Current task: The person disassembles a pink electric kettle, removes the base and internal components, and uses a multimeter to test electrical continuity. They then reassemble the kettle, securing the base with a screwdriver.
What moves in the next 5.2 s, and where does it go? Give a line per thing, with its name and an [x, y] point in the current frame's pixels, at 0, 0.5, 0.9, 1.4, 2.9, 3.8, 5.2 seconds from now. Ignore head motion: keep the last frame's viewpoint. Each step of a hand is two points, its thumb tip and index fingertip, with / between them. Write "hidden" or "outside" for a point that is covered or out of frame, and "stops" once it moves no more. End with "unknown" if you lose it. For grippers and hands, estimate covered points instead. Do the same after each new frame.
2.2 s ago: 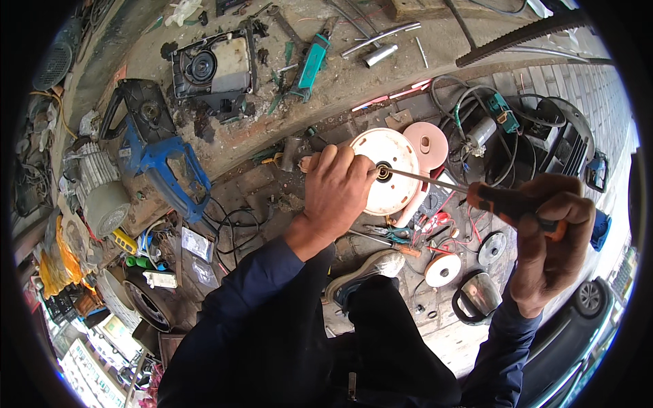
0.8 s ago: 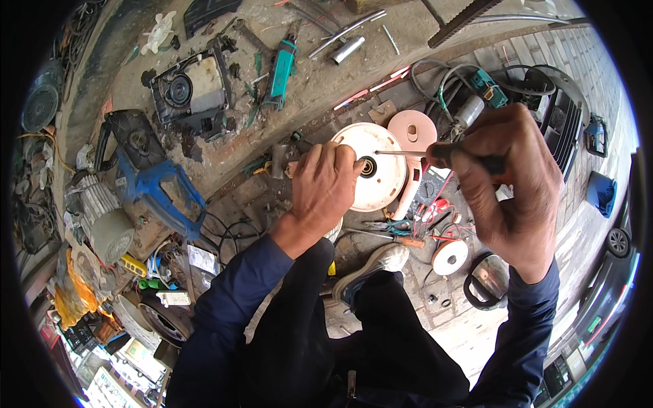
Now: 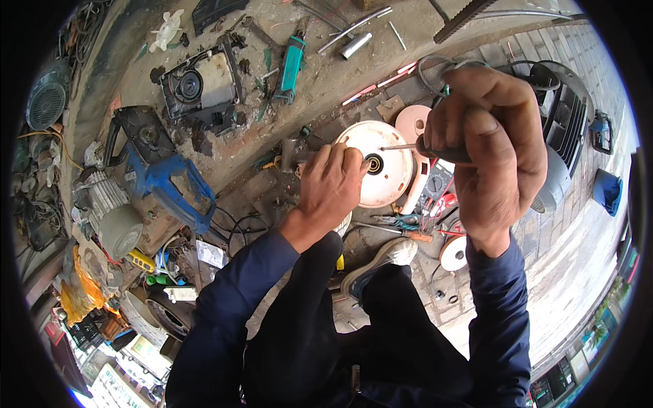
orange and black screwdriver: [437, 148] [445, 146] [447, 144] [445, 140] [442, 147] [423, 159] [429, 153]
right hand: [480, 119]/[454, 83] [524, 116]/[482, 97] [501, 107]/[481, 112] [499, 97]/[464, 84] [434, 150]/[459, 120] [447, 184]/[457, 157] [446, 166]/[453, 144]

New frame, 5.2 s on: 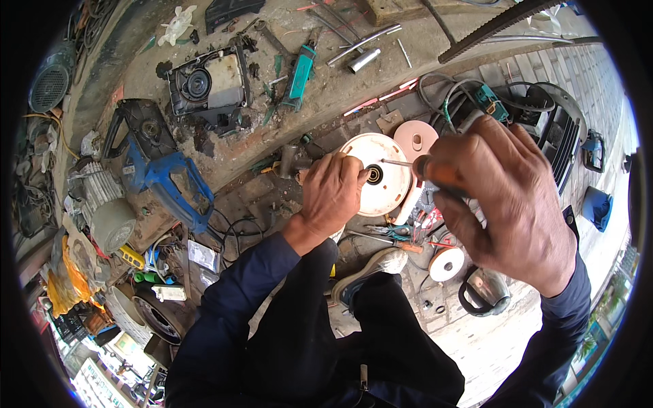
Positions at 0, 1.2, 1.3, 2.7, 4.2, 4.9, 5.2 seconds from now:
pink electric kettle: [373, 174] [381, 174] [381, 174] [423, 187] [410, 184] [392, 177] [382, 175]
orange and black screwdriver: [433, 169] [443, 165] [445, 165] hidden [446, 172] [456, 161] [450, 153]
left hand: [366, 172]/[355, 170] [354, 170]/[355, 158] [353, 170]/[357, 158] [360, 235]/[361, 242] [360, 217]/[355, 140] [364, 213]/[356, 137] [365, 214]/[357, 138]
right hand: [447, 181]/[455, 162] [449, 181]/[467, 159] [453, 178]/[465, 156] [432, 156]/[437, 136] [443, 153]/[452, 128] [456, 163]/[463, 136] [457, 137]/[467, 123]

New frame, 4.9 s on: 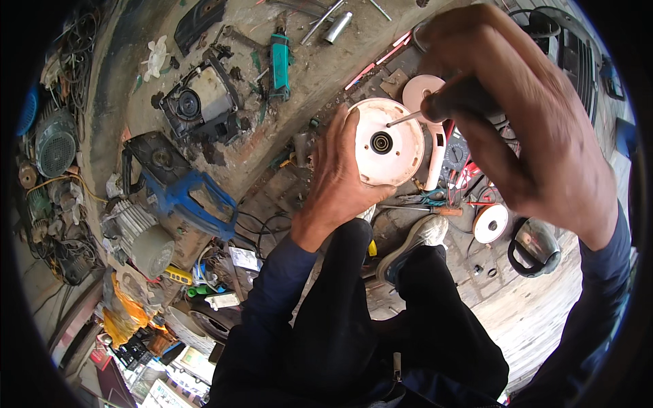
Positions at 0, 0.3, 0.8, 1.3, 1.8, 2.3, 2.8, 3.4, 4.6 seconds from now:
pink electric kettle: [381, 143] [370, 144] [360, 147] [354, 150] [354, 150] [354, 150] [356, 148] [362, 145] [390, 131]
orange and black screwdriver: [443, 104] [432, 97] [438, 101] [431, 98] [440, 106] [438, 104] [426, 100] [520, 122] [416, 210]
right hand: [444, 108]/[442, 70] [433, 73]/[441, 53] [475, 82]/[445, 54] [474, 93]/[458, 64] [486, 89]/[466, 61] [473, 82]/[458, 60] [481, 84]/[446, 48] [577, 127]/[573, 104] [429, 218]/[430, 213]

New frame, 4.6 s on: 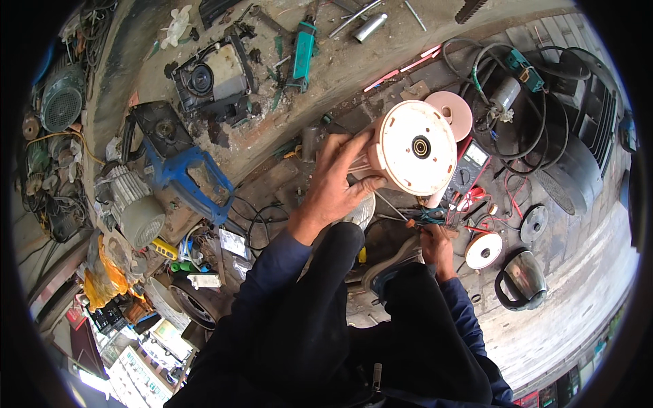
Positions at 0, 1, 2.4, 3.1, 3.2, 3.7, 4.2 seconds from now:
pink electric kettle: [410, 148] [413, 157] [414, 162] stops
left hand: [386, 184]/[366, 130] [383, 187]/[382, 147] [376, 186]/[373, 147] [381, 194]/[386, 156] [382, 195]/[386, 157] [383, 195]/[389, 158] [379, 191]/[379, 154]
right hand: [424, 235]/[426, 229] [414, 201]/[428, 172] [404, 215]/[426, 183] [405, 221]/[430, 189] [406, 221]/[430, 189] [404, 218]/[431, 188] [401, 215]/[429, 185]

